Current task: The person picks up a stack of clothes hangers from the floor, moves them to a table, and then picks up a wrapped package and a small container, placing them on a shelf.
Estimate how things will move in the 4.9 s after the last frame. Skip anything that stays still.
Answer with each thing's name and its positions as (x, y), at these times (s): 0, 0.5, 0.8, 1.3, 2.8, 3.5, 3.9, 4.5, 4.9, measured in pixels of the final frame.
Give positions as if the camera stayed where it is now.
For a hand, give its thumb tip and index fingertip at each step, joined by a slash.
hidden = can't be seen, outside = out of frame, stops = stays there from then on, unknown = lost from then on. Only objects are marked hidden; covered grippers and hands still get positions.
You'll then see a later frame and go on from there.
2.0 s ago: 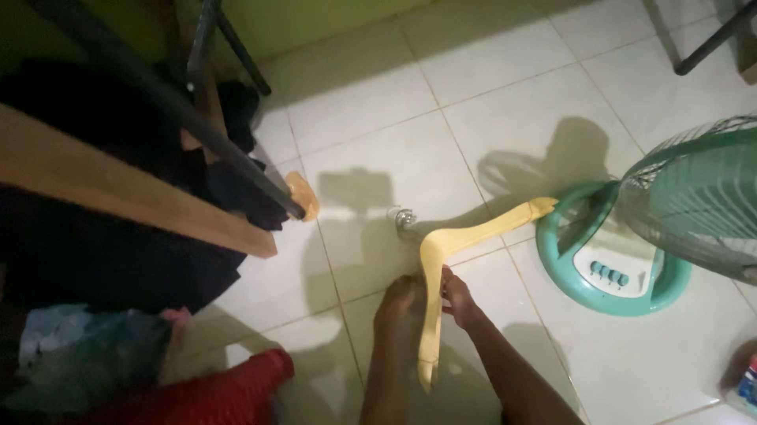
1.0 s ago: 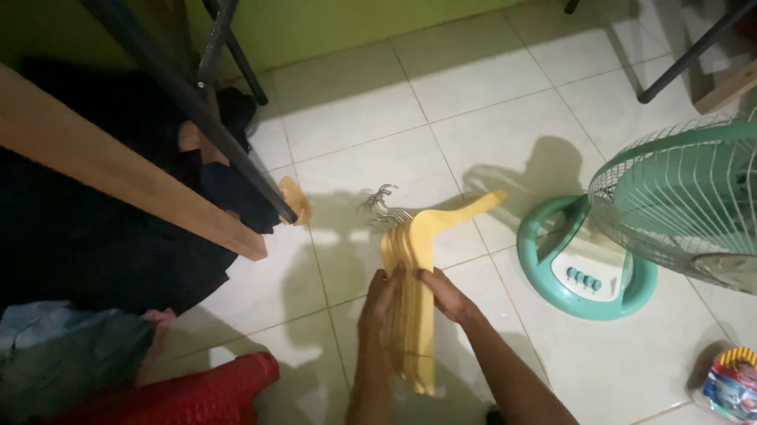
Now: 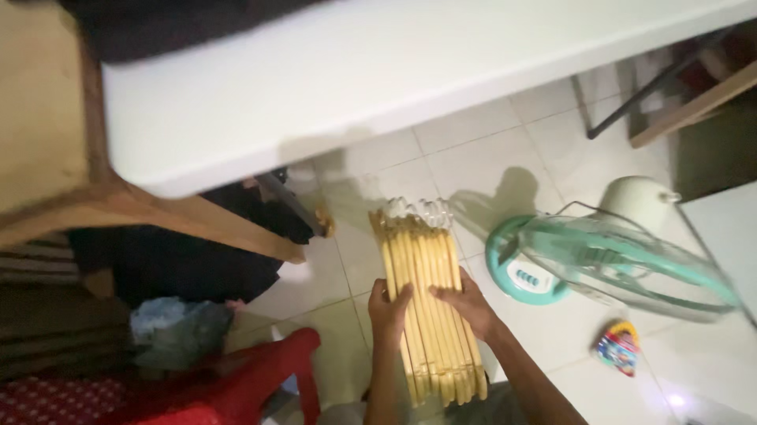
stack of wooden clothes hangers: (426, 289) (456, 339) (553, 400) outside hidden hidden hidden hidden hidden
left hand: (409, 285)/(402, 284) (430, 333)/(419, 319) (531, 423)/(515, 368) outside unknown
right hand: (434, 290)/(437, 269) (464, 375)/(488, 313) outside/(581, 386) outside unknown

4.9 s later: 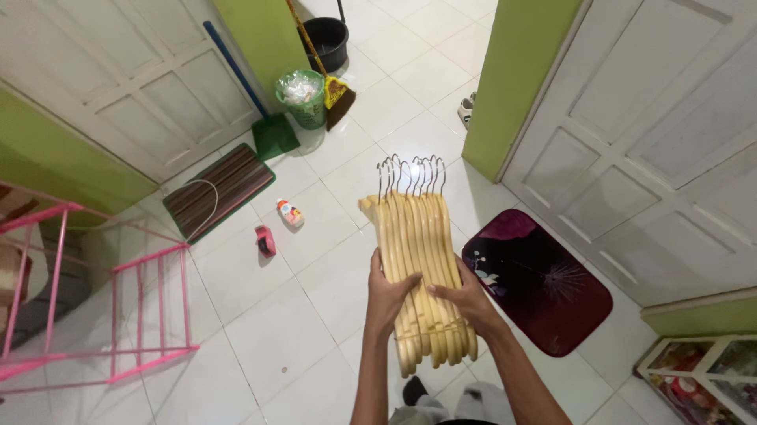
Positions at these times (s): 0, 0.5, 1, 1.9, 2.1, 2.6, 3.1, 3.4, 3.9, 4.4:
stack of wooden clothes hangers: (418, 260) (416, 199) (415, 132) (372, 52) (371, 37) outside outside outside outside outside
left hand: (419, 275)/(390, 244) (412, 204)/(394, 185) (408, 129)/(395, 123) (362, 46)/(357, 40) (361, 31)/(355, 27) outside outside outside outside outside
right hand: (428, 287)/(435, 253) (422, 221)/(435, 199) (420, 149)/(435, 133) (375, 61)/(388, 56) (375, 47)/(385, 44) outside outside outside outside outside

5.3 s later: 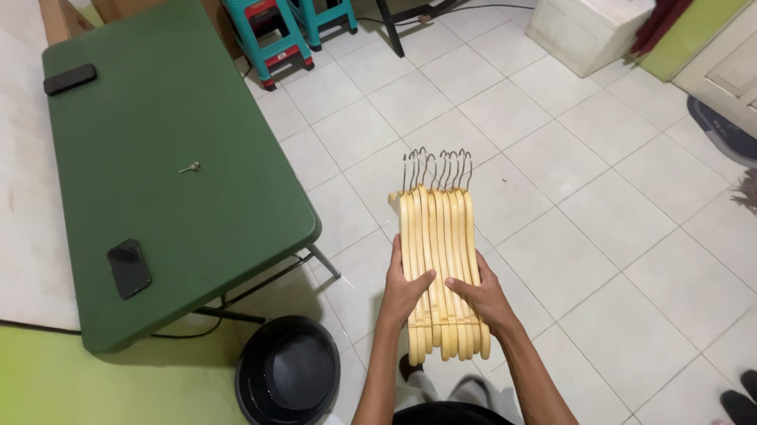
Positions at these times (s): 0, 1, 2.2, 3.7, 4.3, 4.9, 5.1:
stack of wooden clothes hangers: (439, 255) (432, 89) outside outside outside outside outside
left hand: (432, 272)/(398, 236) (432, 97)/(398, 80) outside outside outside outside outside
right hand: (447, 279)/(460, 249) (442, 105)/(450, 90) outside outside outside outside outside

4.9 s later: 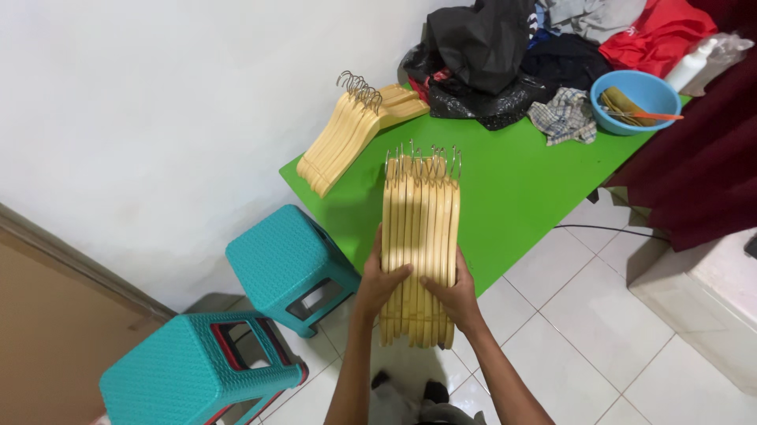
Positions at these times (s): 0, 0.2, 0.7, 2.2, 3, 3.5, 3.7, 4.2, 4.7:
stack of wooden clothes hangers: (420, 242) (416, 225) (417, 177) (404, 183) (405, 187) (408, 173) (406, 168) (406, 161) (404, 162)
left hand: (410, 268)/(385, 223) (408, 252)/(382, 211) (407, 214)/(386, 176) (411, 259)/(354, 236) (403, 265)/(358, 232) (363, 242)/(345, 204) (365, 236)/(342, 201) (386, 225)/(355, 198) (389, 225)/(357, 201)
right hand: (422, 278)/(441, 238) (419, 262)/(439, 225) (415, 224)/(435, 198) (438, 158)/(434, 173) (428, 164)/(421, 170) (444, 162)/(434, 172) (448, 160)/(443, 181) (445, 185)/(428, 141) (443, 179)/(429, 141)

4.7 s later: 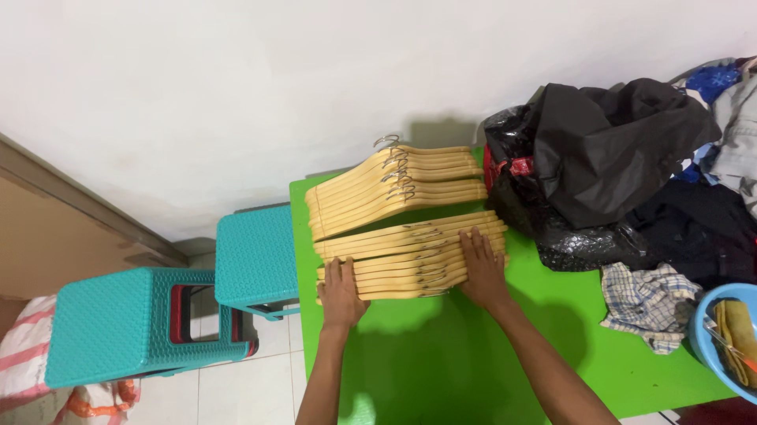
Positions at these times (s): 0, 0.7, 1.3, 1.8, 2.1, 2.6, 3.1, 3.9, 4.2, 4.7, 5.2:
stack of wooden clothes hangers: (412, 257) (411, 256) (408, 255) (409, 257) (408, 254) (408, 239) (404, 239) (404, 239) (404, 239) hidden hidden
left hand: (368, 302)/(348, 258) (367, 305)/(348, 253) (371, 246)/(375, 231) (387, 213)/(378, 243) (375, 229)/(374, 227) (384, 283)/(365, 245) (380, 277)/(362, 241) (471, 390)/(480, 354) outside outside outside
right hand: (457, 279)/(463, 232) (455, 282)/(464, 230) (427, 275)/(431, 247) (427, 280)/(435, 250) (427, 276)/(438, 240) (419, 269)/(431, 224) (453, 294)/(481, 264) outside outside outside outside

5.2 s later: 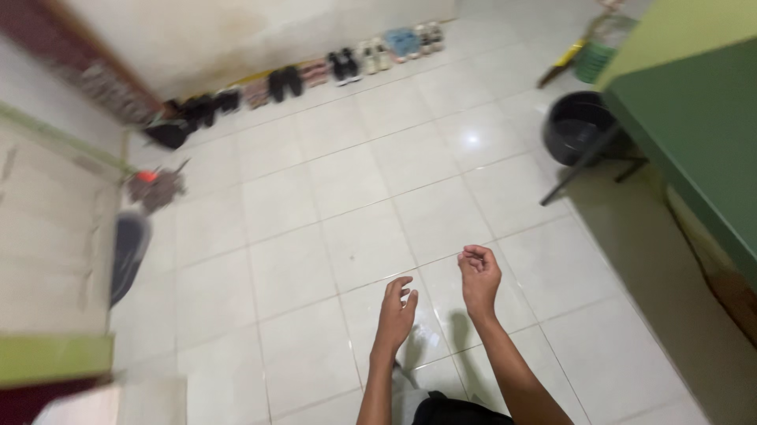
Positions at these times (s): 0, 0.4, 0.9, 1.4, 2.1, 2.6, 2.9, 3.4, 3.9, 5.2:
left hand: (415, 292)/(412, 278) (425, 216)/(425, 208) (399, 117)/(400, 111) (453, 43)/(455, 39) outside outside outside outside outside outside
right hand: (461, 254)/(467, 249) (482, 195)/(488, 191) (472, 129)/(475, 123) (509, 66)/(514, 59) (539, 12)/(543, 3) outside outside outside outside outside

